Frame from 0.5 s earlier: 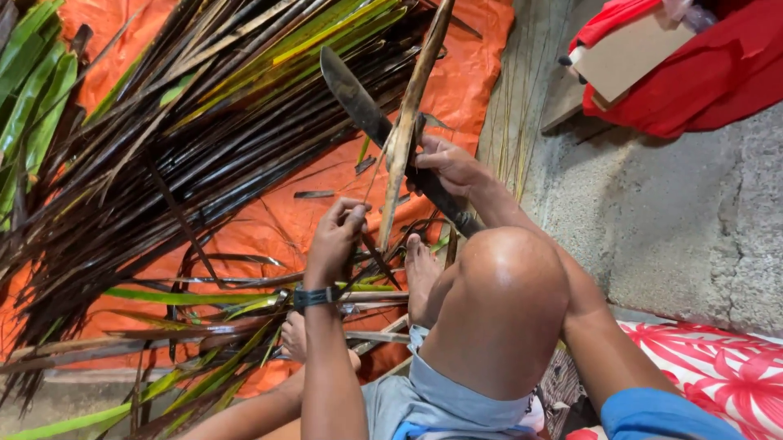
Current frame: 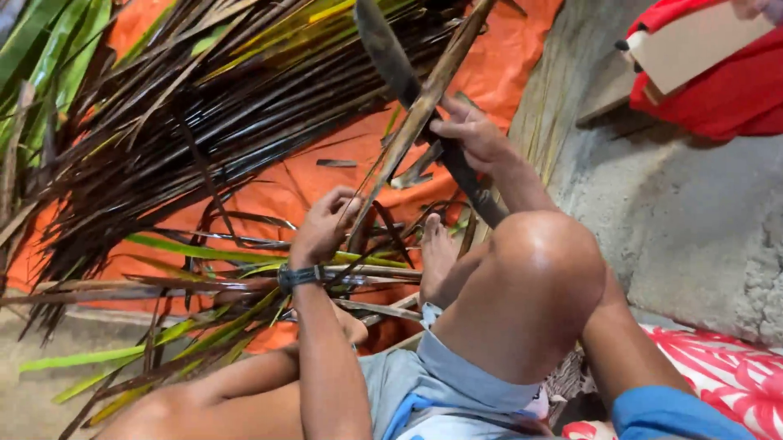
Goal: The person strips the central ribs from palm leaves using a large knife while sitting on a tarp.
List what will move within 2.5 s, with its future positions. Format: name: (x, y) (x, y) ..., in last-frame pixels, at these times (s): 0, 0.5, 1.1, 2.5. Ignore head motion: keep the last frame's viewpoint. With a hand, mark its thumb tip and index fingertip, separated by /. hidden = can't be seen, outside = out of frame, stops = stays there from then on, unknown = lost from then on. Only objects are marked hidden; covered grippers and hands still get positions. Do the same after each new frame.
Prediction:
large dark knife: (429, 120) (399, 159) (391, 173) (454, 109)
dry brown palm leaf: (425, 106) (427, 85) (423, 79) (455, 92)
left hand: (361, 201)/(363, 198) (366, 174)/(370, 169) (359, 194)/(368, 187) (333, 191)/(337, 187)
right hand: (428, 124)/(420, 90) (405, 170)/(391, 138) (399, 185)/(383, 153) (457, 117)/(453, 86)

